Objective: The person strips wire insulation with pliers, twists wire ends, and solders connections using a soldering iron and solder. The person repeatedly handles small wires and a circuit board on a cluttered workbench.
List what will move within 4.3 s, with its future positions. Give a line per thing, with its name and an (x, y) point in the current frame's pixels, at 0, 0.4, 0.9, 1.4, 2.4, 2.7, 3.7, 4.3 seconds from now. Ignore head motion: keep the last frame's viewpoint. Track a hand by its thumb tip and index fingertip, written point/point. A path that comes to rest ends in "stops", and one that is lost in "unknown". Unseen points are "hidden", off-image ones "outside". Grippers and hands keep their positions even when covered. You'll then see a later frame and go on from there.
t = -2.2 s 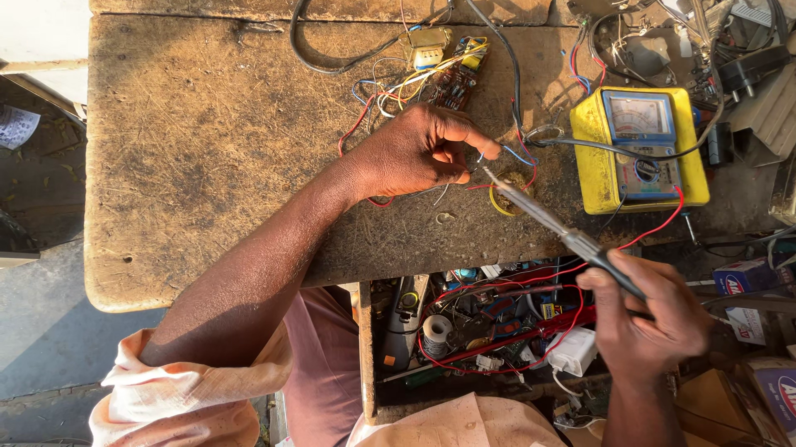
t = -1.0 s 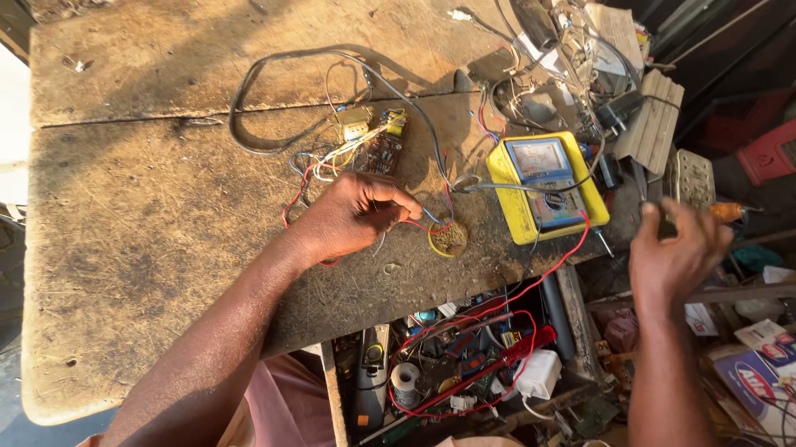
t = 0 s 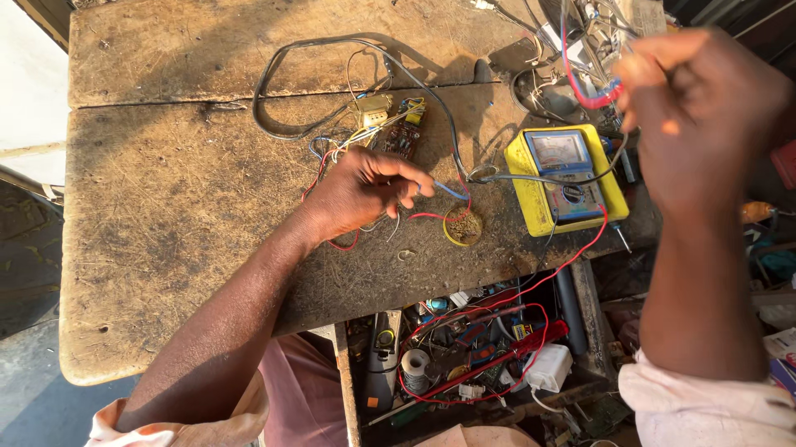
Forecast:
short red and blue wire bundle: (577, 87) (454, 214) (419, 243) (385, 208) (392, 233) (410, 236) (402, 232) (413, 225)
left hand: (403, 190)/(430, 185) (414, 184)/(435, 165) (412, 149)/(431, 166) (430, 209)/(441, 179) (424, 192)/(433, 188) (426, 195)/(434, 191) (420, 183)/(428, 173) (425, 188)/(424, 191)
right hand: (625, 68)/(625, 74) (478, 252)/(477, 248) (461, 287)/(463, 280) (452, 202)/(448, 196) (454, 194)/(454, 175) (445, 191)/(440, 175) (466, 175)/(466, 165) (460, 177)/(459, 169)

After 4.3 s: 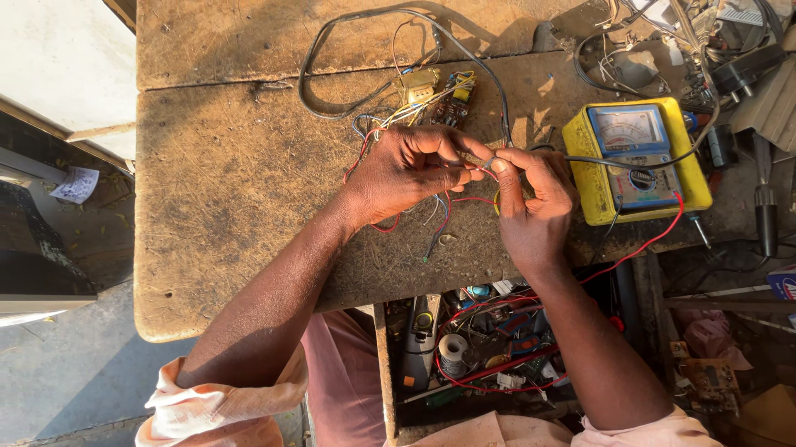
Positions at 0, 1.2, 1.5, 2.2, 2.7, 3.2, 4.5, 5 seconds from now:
soldering iron: (765, 199) (765, 199) (765, 199) (765, 199) (765, 199) (765, 199) (677, 264) (586, 236)
dark cable with blue and red wire ends: (502, 92) (502, 91) (502, 91) (502, 92) (504, 96) (498, 105) (488, 94) (486, 89)
left hand: (461, 174)/(459, 178) (462, 179)/(461, 183) (464, 182)/(462, 184) (462, 186)/(467, 181) (459, 191)/(466, 186) (453, 194)/(464, 187) (465, 188)/(467, 184) (464, 185)/(466, 181)
right hand: (501, 162)/(501, 154) (500, 164)/(498, 156) (500, 164)/(499, 154) (511, 174)/(517, 148) (560, 197)/(581, 178) unknown

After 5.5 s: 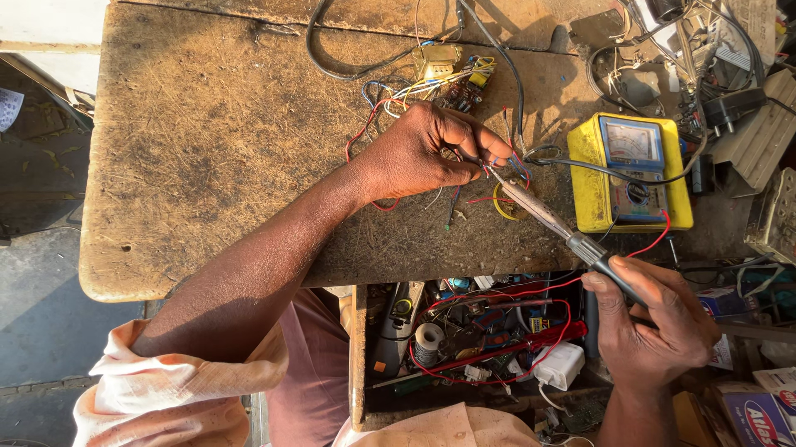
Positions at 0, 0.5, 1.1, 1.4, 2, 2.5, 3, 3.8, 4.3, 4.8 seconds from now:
soldering iron: (581, 243) (576, 245) (573, 245) (572, 245) (571, 246) (605, 249) (770, 247) (787, 280) (761, 238) (741, 214)
left hand: (477, 176)/(480, 172) (473, 178)/(481, 171) (475, 179)/(472, 175) (475, 179)/(475, 174) (474, 180)/(476, 176) (473, 179)/(489, 170) (474, 181)/(498, 166) (462, 188)/(489, 176) (468, 167)/(473, 169) (481, 150)/(487, 156)
right hand: (596, 274)/(617, 269) (588, 275)/(613, 267) (587, 275)/(610, 271) (582, 278)/(606, 268) (583, 283)/(603, 273) (628, 286)/(648, 279) (778, 331)/(768, 320) (785, 306)/outside (757, 263)/(779, 257) (670, 242)/(684, 230)

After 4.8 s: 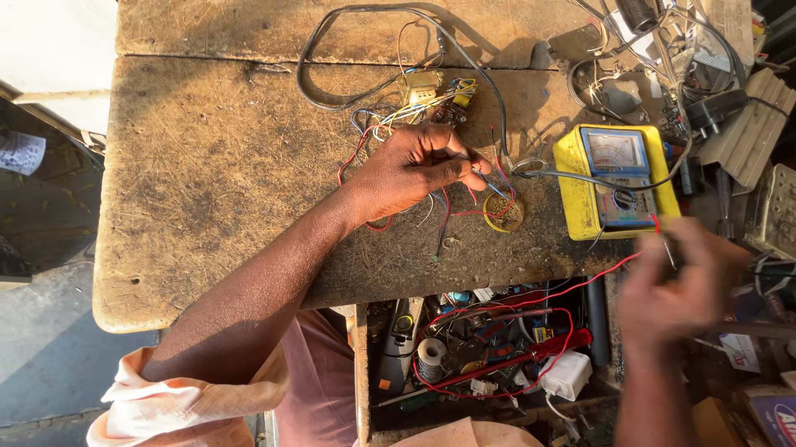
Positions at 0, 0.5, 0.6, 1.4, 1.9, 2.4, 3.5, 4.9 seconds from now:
short red and blue wire bundle: (446, 211) (434, 205) (438, 204) (441, 210) (436, 209) (437, 200) (433, 202) (449, 182)
left hand: (465, 167)/(471, 172) (464, 153)/(466, 157) (463, 153)/(466, 157) (466, 161)/(458, 172) (458, 148)/(454, 155) (450, 125)/(450, 138) (441, 160)/(469, 154) (464, 164)/(484, 140)
right hand: (659, 245)/(671, 232) (481, 168)/(496, 145) (480, 169)/(492, 147) (489, 162)/(495, 158) (500, 166)/(512, 144) (483, 192)/(496, 169) (505, 185)/(503, 181) (517, 161)/(520, 153)

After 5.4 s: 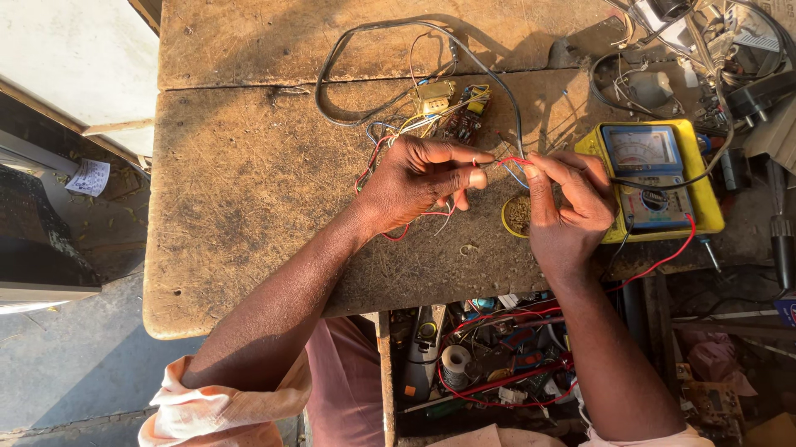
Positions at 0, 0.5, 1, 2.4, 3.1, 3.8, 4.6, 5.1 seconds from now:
small circuit board with attached wires: (465, 118) (464, 118) (463, 120) (464, 121) (458, 136) (457, 141) (464, 127) (467, 124)
dark cable with blue and red wire ends: (515, 104) (515, 104) (515, 105) (516, 111) (517, 123) (516, 121) (521, 118) (521, 117)
left hand: (477, 181)/(490, 163) (476, 189)/(489, 175) (474, 188)/(487, 171) (473, 202)/(475, 198) (477, 223)/(476, 221) (473, 236)/(474, 231) (477, 205)/(489, 199) (482, 208)/(487, 203)
right hand: (529, 167)/(533, 154) (529, 167)/(532, 154) (525, 167)/(529, 156) (516, 175)/(519, 162) (510, 242)/(556, 202) (499, 243)/(566, 182) (513, 222)/(538, 189) (516, 187)/(521, 161)

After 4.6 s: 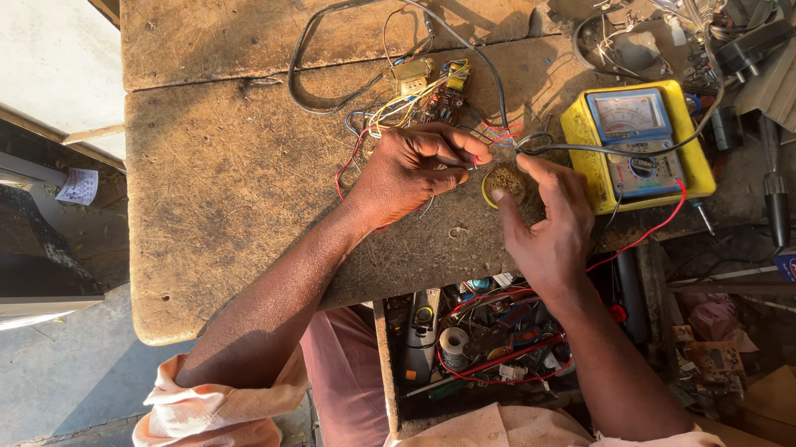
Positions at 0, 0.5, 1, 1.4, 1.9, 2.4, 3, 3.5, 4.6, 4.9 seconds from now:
soldering iron: (775, 184) (775, 184) (775, 184) (775, 184) (775, 184) (775, 184) (775, 184) (775, 184) (789, 194) outside
dark cable with blue and red wire ends: (500, 84) (499, 83) (501, 78) (501, 80) (500, 81) (502, 80) (499, 78) (498, 76) (495, 85) (490, 71)
left hand: (462, 178)/(473, 170) (467, 180)/(472, 174) (472, 181)/(471, 178) (468, 178)/(480, 167) (470, 179)/(478, 172) (478, 187)/(480, 174) (472, 178)/(462, 184) (467, 170)/(454, 177) (463, 179)/(476, 169) (466, 172)/(476, 165)
right hand: (500, 192)/(521, 156) (500, 156)/(502, 128) (514, 150)/(514, 138) (512, 150)/(513, 139) (486, 175)/(490, 160) (488, 175)/(490, 167) (501, 170)/(505, 163) (515, 167)/(523, 158) (786, 229)/outside outside

